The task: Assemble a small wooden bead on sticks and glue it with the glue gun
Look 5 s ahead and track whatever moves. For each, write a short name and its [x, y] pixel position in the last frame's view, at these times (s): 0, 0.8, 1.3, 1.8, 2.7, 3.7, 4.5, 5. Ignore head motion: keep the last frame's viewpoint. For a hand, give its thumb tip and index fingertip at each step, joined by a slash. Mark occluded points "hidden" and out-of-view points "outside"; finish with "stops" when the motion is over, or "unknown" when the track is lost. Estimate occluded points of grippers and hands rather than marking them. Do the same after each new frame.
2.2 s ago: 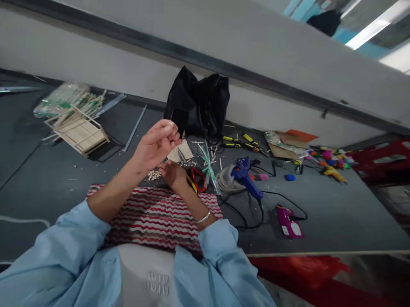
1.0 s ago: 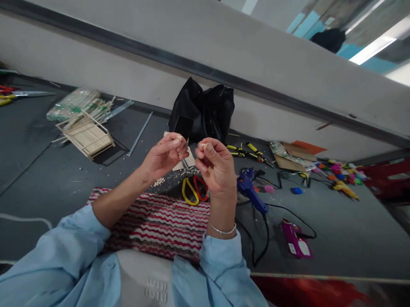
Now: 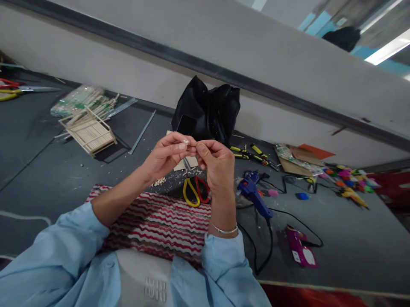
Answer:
small wooden stick assembly: [186, 142] [187, 140] [187, 141] [189, 144] [190, 147] [191, 150] [190, 144] [191, 146]
left hand: [189, 145]/[187, 144] [189, 142]/[187, 141] [190, 143]/[187, 141] [190, 145]/[187, 143] [191, 150]/[188, 146] [192, 153]/[190, 150] [190, 145]/[187, 142] [192, 151]/[188, 146]
right hand: [195, 141]/[194, 145] [196, 141]/[196, 145] [195, 142]/[195, 143] [192, 146]/[194, 144] [190, 148]/[192, 148] [191, 150]/[194, 153] [190, 146]/[192, 146] [192, 146]/[194, 149]

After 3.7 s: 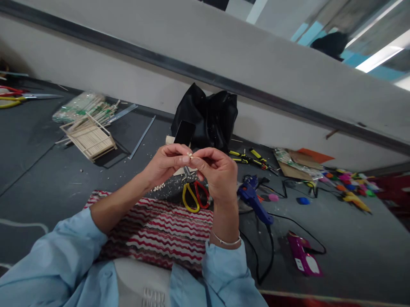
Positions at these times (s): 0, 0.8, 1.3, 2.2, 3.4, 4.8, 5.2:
left hand: [190, 159]/[188, 156] [189, 151]/[186, 148] [190, 156]/[186, 151] [190, 155]/[185, 151] [192, 157]/[192, 161] [199, 164]/[194, 163] [198, 165]/[195, 164]
right hand: [190, 156]/[192, 158] [188, 152]/[190, 151] [190, 152]/[192, 155] [189, 151]/[191, 151] [207, 153]/[208, 154] [197, 161]/[199, 162] [196, 161]/[197, 164]

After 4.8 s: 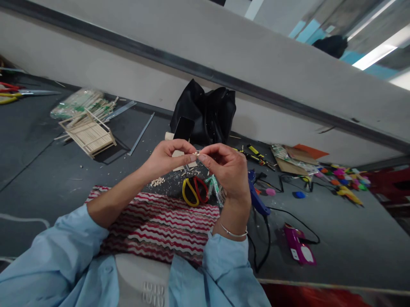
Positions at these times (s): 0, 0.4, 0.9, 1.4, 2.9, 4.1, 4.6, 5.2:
small wooden stick assembly: [195, 154] [195, 155] [194, 153] [195, 152] [192, 144] [189, 145] [184, 140] [181, 137]
left hand: [199, 158]/[194, 157] [198, 158]/[195, 158] [197, 156]/[193, 155] [198, 155]/[193, 155] [193, 146]/[191, 144] [190, 146]/[188, 145] [183, 140]/[184, 142] [182, 135]/[182, 141]
right hand: [197, 155]/[199, 156] [196, 155]/[197, 157] [197, 153]/[198, 152] [196, 154]/[197, 153] [195, 143]/[196, 141] [237, 176]/[256, 165] [245, 192]/[253, 183] [233, 164]/[239, 137]

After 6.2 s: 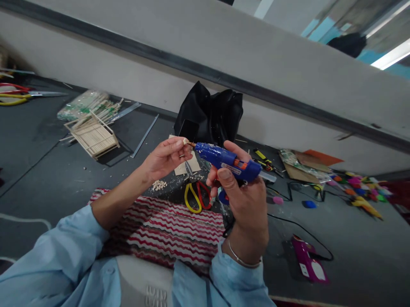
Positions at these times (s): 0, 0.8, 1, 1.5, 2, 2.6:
right hand: [217, 165]/[223, 143] [217, 165]/[224, 145] [216, 165]/[223, 145] [215, 165]/[222, 147] [215, 165]/[220, 149] [250, 176]/[282, 152]

